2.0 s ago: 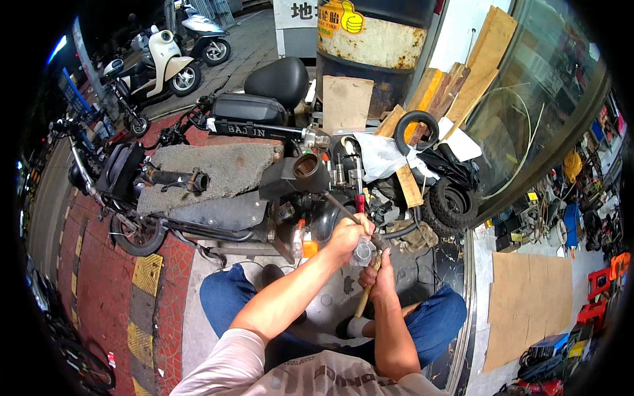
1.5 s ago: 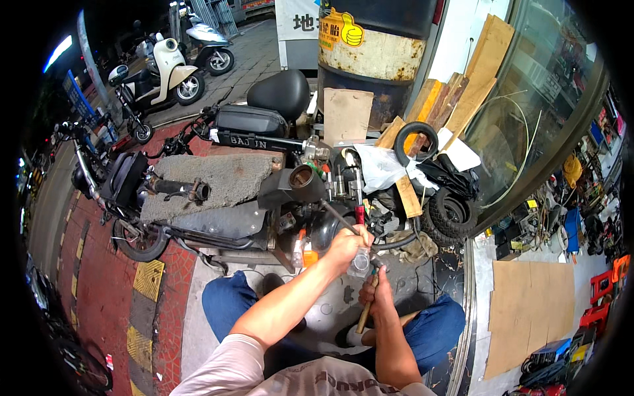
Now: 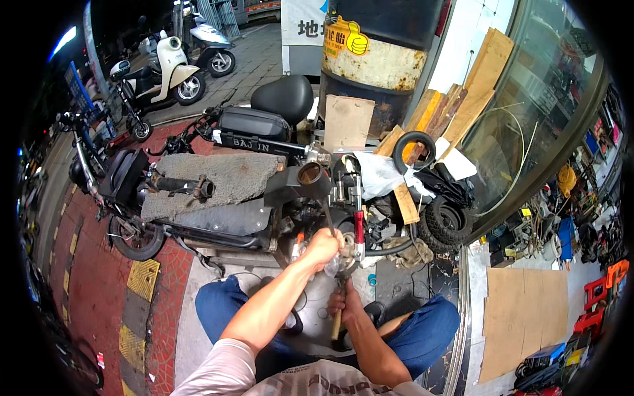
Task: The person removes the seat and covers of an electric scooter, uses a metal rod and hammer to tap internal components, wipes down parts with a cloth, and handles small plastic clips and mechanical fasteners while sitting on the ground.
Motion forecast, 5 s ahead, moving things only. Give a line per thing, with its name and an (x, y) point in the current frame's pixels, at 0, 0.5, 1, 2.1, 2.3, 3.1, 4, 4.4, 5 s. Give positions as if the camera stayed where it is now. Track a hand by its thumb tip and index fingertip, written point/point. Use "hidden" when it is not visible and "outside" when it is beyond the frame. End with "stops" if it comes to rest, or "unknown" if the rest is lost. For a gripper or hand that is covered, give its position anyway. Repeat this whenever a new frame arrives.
wooden-handled hammer: (340, 305) (341, 303) (342, 308) (346, 275) (345, 265) (349, 287) (351, 306) (351, 309) (365, 275)
long metal rod: (330, 220) (332, 220) (333, 220) (317, 212) (315, 212) (336, 223) (330, 217) (336, 225) (337, 215)
small clear plastic bag with bearing: (333, 265) (334, 264) (337, 265) (334, 247) (336, 247) (343, 264) (336, 260) (344, 270) (352, 250)
left hand: (339, 242)/(342, 246) (341, 243)/(344, 245) (344, 244)/(346, 246) (335, 229)/(338, 228) (336, 229)/(339, 228) (351, 246)/(352, 246) (347, 243)/(347, 240) (351, 251)/(353, 250) (351, 228)/(353, 226)
right hand: (351, 278)/(340, 292) (353, 271)/(341, 285) (352, 279)/(341, 293) (362, 244)/(347, 257) (357, 236)/(344, 253) (364, 262)/(351, 274) (370, 273)/(355, 289) (370, 283)/(355, 297) (380, 247)/(366, 262)

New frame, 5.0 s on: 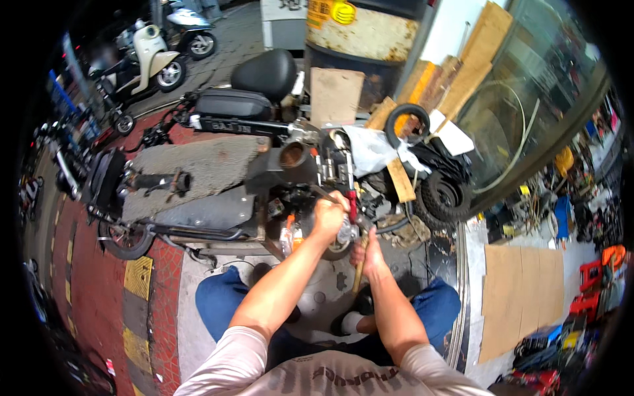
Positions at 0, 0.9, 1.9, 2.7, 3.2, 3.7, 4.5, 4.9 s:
wooden-handled hammer: (361, 257) (353, 255) (344, 272) (341, 284) (343, 284) (353, 265) (356, 259) (354, 265)
small clear plastic bag with bearing: (346, 234) (338, 238) (333, 244) (328, 251) (333, 249) (344, 234) (341, 237) (334, 239)
left hand: (343, 211)/(345, 208) (338, 217)/(343, 216) (339, 220)/(341, 222) (334, 227)/(338, 230) (337, 225)/(340, 227) (346, 210)/(348, 210) (342, 215)/(343, 216) (336, 218)/(339, 218)
right hand: (375, 228)/(361, 244) (360, 221)/(352, 242) (354, 240)/(343, 259) (354, 255)/(343, 271) (354, 255)/(342, 271) (366, 234)/(352, 249) (367, 227)/(356, 245) (367, 234)/(354, 250)

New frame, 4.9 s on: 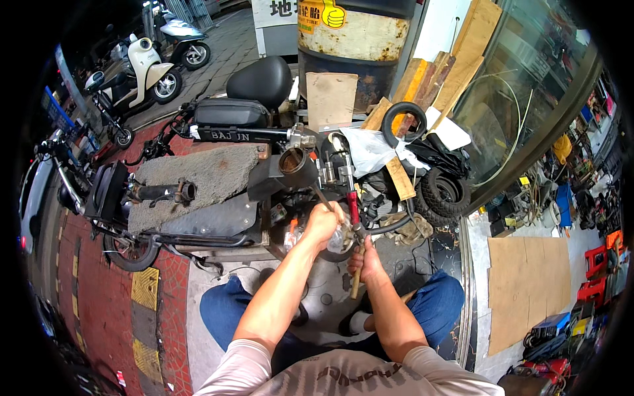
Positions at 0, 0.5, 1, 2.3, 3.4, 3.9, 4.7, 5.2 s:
wooden-handled hammer: (359, 265) (351, 273) (349, 279) (358, 254) (353, 268) (354, 277) (340, 293) (332, 302)
long metal rod: (325, 202) (322, 204) (322, 204) (321, 201) (327, 204) (329, 208) (354, 251) (272, 222)
small clear plastic bag with bearing: (337, 241) (333, 246) (333, 245) (338, 237) (337, 242) (339, 252) (337, 305) (293, 303)
left hand: (338, 219)/(341, 219) (336, 226)/(340, 227) (337, 225)/(339, 225) (341, 218)/(343, 217) (341, 222)/(342, 222) (344, 229)/(346, 232) (354, 285)/(358, 288) (310, 278)/(313, 283)
right hand: (370, 234)/(358, 250) (364, 241)/(351, 257) (355, 245)/(346, 263) (367, 224)/(356, 242) (365, 236)/(353, 253) (364, 246)/(354, 262) (334, 292)/(333, 284) (313, 130)/(318, 135)

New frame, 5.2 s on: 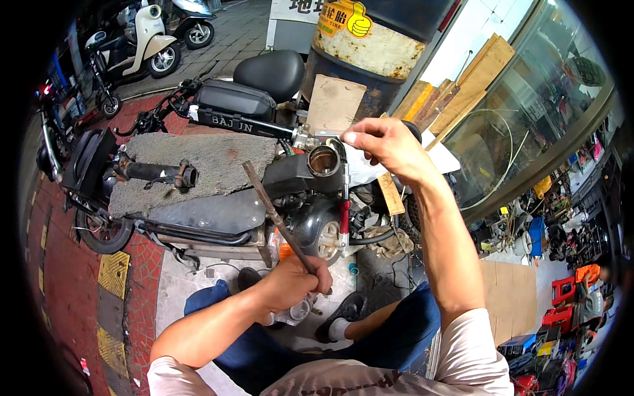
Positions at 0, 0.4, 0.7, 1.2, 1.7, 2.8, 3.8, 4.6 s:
long metal rod: (280, 224) (291, 233) (294, 236) (241, 214) (245, 232) (323, 218) (289, 220) (287, 225)
small clear plastic bag with bearing: (297, 311) (291, 315) (292, 313) (289, 289) (302, 292) (342, 253) (304, 255) (313, 263)
metal bearing ring: (323, 160) (325, 160) (338, 134) (375, 221) (332, 287) (350, 281) hidden hidden
left hand: (316, 286)/(320, 291) (310, 291)/(314, 296) (311, 289)/(315, 294) (303, 262)/(304, 262) (312, 263)/(310, 268) (345, 232)/(328, 247) (297, 223)/(285, 237) (311, 235)/(296, 248)
right hand: (346, 136)/(346, 142) (324, 147)/(329, 149) (343, 123)/(347, 126) (376, 222)/(377, 223) (334, 283)/(337, 283) (354, 279)/(359, 282) (383, 255)/(389, 257) (390, 260)/(392, 265)

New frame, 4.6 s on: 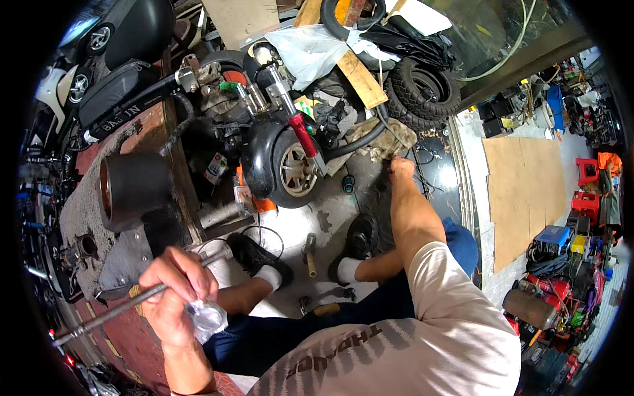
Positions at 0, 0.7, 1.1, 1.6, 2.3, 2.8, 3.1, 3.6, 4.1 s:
long metal rod: (144, 296) (129, 316) (117, 315) (118, 322) (106, 298) (92, 296) (100, 295) (102, 293) (98, 282)
small clear plastic bag with bearing: (207, 320) (208, 337) (197, 339) (192, 345) (181, 315) (156, 301) (167, 305) (168, 312) (168, 299)
dirty brown rag: (383, 139) (431, 112) (100, 365) (152, 312) (135, 287) (50, 286) (118, 358) (130, 334) (135, 346)
left hand: (176, 294)/(185, 297) (203, 302)/(206, 315) (181, 305)/(181, 315) (176, 314)/(177, 328) (160, 285)/(157, 292) (125, 268)/(120, 272) (140, 272)/(135, 276) (143, 278)/(138, 281) (145, 270)/(136, 270)
right hand: (393, 156)/(397, 162) (498, 81)/(484, 67) unknown

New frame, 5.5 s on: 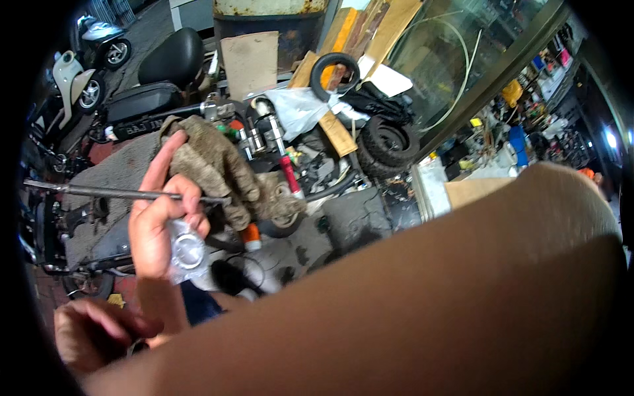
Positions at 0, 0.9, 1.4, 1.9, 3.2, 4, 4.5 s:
long metal rod: (127, 194) (116, 203) (98, 222) (104, 212) (96, 230) (106, 202) (105, 211)
small clear plastic bag with bearing: (187, 251) (189, 249) (160, 253) (172, 238) (159, 250) (160, 249) (158, 255)
dirty brown rag: (213, 166) (179, 158) (205, 211) (206, 191) (213, 177) (246, 194) (297, 191)
left hand: (180, 205)/(177, 140) (178, 208)/(180, 145) (144, 214)/(145, 183) (156, 200)/(155, 175) (146, 215)/(143, 190) (155, 217)/(160, 164) (155, 221)/(161, 172)
right hand: (280, 335)/(264, 325) (208, 161)/(198, 142) (185, 177)/(191, 136) (206, 143)/(192, 127) (235, 166)/(230, 123) (274, 149)/(250, 131) (357, 130)/(346, 120)

